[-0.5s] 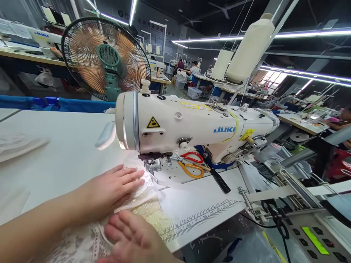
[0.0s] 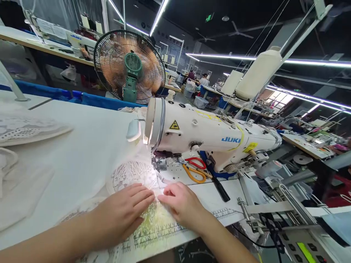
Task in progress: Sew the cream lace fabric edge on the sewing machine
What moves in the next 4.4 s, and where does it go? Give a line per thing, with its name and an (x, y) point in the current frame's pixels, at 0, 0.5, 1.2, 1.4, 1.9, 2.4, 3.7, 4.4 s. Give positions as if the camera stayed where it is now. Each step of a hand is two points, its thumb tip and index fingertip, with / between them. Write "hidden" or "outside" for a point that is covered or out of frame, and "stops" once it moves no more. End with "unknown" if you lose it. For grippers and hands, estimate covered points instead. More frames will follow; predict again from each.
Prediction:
cream lace garment piece: (123, 191) (116, 206) (119, 192) (119, 190) (120, 188) (114, 189) (130, 192) (134, 181)
left hand: (139, 211)/(156, 204) (143, 192)/(154, 193) (145, 169)/(153, 171) (143, 167)/(153, 168) (137, 164)/(140, 169) (136, 157)/(125, 163) (134, 168)/(147, 162) (127, 197)/(134, 169)
right hand: (166, 204)/(157, 202) (166, 198)/(159, 196) (164, 198)/(154, 176) (164, 200)/(154, 177) (164, 198)/(155, 178) (106, 236)/(116, 209) (152, 190)/(150, 182) (165, 201)/(155, 191)

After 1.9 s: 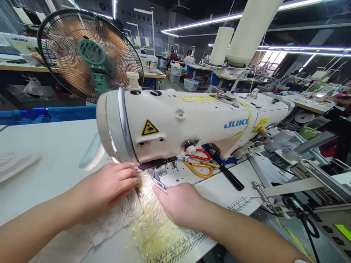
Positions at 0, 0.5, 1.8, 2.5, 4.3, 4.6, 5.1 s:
cream lace garment piece: (112, 218) (102, 226) (130, 213) (132, 200) (139, 193) (133, 181) (128, 176)
left hand: (128, 182)/(135, 185) (121, 176)/(109, 188) (127, 185)/(143, 171) (127, 221)/(129, 184) (132, 172)/(136, 178) (147, 233)/(153, 229) (130, 230)/(154, 219)
right hand: (171, 210)/(156, 188) outside/(114, 245) (155, 205)/(152, 195) (172, 214)/(159, 203) (178, 223)/(164, 215) (182, 222)/(167, 216) (179, 220)/(165, 218)

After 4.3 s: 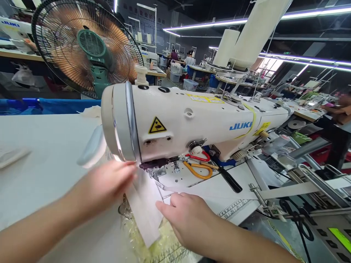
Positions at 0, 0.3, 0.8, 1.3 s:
cream lace garment piece: (137, 194) (130, 180) (126, 175) (117, 159)
left hand: (131, 171)/(133, 177) (144, 236)/(151, 232) (127, 233)/(152, 221) (126, 208)/(148, 206)
right hand: (177, 225)/(162, 217) (181, 224)/(165, 217) (178, 222)/(163, 220) (169, 211)/(154, 197)

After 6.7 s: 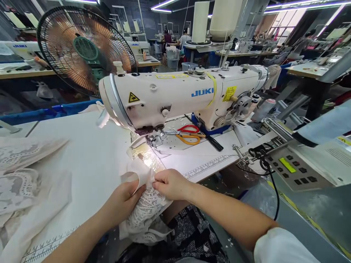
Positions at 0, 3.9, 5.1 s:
cream lace garment piece: (144, 205) (142, 172) (130, 159)
right hand: (153, 187)/(163, 187) (127, 185)/(128, 185) (155, 179)/(150, 177)

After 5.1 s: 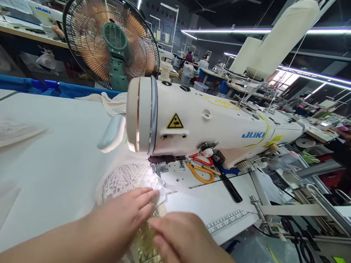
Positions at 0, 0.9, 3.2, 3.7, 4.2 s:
cream lace garment piece: (123, 186) (115, 226) (124, 213) (125, 208) (125, 192)
left hand: (138, 231)/(156, 209) (136, 197)/(153, 197) (121, 196)/(144, 170) unknown
right hand: (154, 239)/(145, 226) (167, 215)/(153, 185) (151, 214)/(147, 195) (152, 204)/(149, 190) (156, 200)/(151, 177)

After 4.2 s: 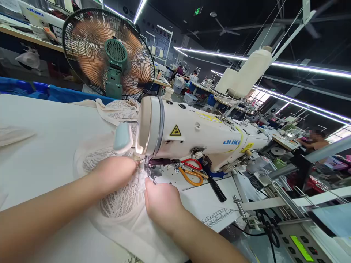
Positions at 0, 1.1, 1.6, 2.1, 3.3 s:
cream lace garment piece: (122, 196) (130, 182) (133, 178) (138, 182) (129, 165)
right hand: (152, 202)/(146, 181) (157, 215)/(144, 183) (168, 219)/(152, 193) (172, 228)/(157, 219) (158, 214)/(147, 184)

